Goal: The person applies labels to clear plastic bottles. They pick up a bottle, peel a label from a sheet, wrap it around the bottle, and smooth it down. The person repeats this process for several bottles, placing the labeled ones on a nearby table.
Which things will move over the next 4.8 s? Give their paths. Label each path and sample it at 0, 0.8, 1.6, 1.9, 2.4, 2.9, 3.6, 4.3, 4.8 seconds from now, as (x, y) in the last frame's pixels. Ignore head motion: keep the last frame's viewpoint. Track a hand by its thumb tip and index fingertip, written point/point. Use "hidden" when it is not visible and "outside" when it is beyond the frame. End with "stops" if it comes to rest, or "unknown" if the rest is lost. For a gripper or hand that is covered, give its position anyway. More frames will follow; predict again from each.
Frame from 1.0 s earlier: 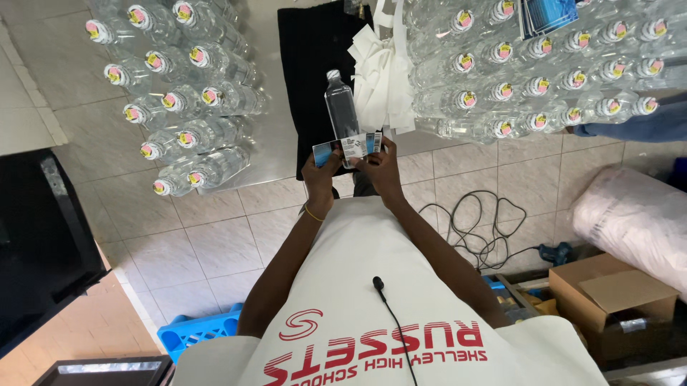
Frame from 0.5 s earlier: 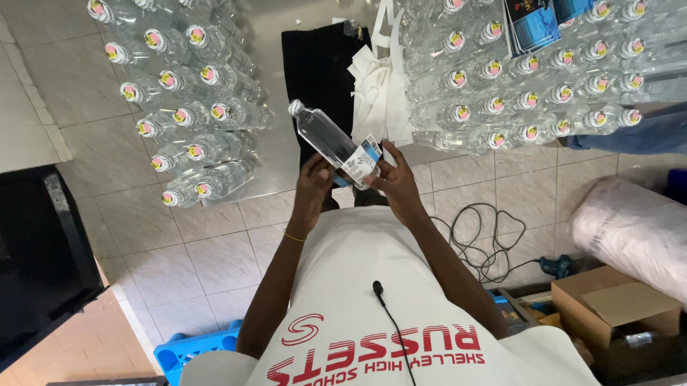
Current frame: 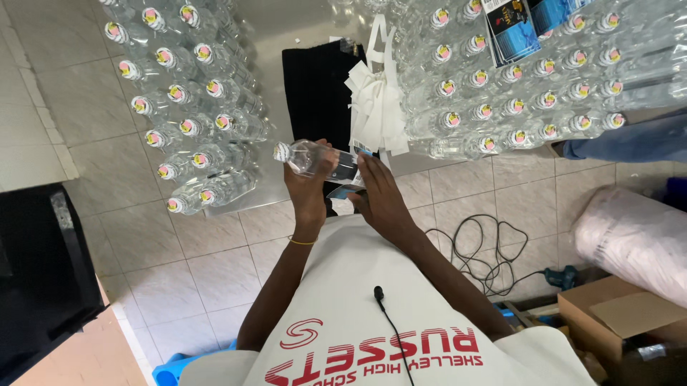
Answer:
clear plastic bottle: (321, 163) (368, 139) (377, 195) (360, 207) (267, 176) (249, 155) stops
blue and white bottle label: (357, 172) (338, 166) (337, 194) (325, 199) hidden hidden hidden hidden hidden
blue and white bottle label: (509, 26) (509, 26) (509, 26) (509, 26) (509, 26) (509, 26) (509, 26) outside (521, 43)
left hand: (334, 157)/(307, 139) (328, 180)/(311, 147) (338, 204)/(325, 188) (330, 208)/(315, 194) (284, 216)/(270, 201) (279, 185)/(299, 169) (424, 133)/(415, 96) (452, 144)/(434, 110) outside
right hand: (345, 195)/(356, 157) (341, 171)/(357, 134) (336, 220)/(351, 171) (326, 221)/(328, 189) (255, 189)/(262, 156) (265, 201)/(262, 163) (490, 82)/(495, 61) (502, 54)/(503, 44) (543, 114)/(548, 109)

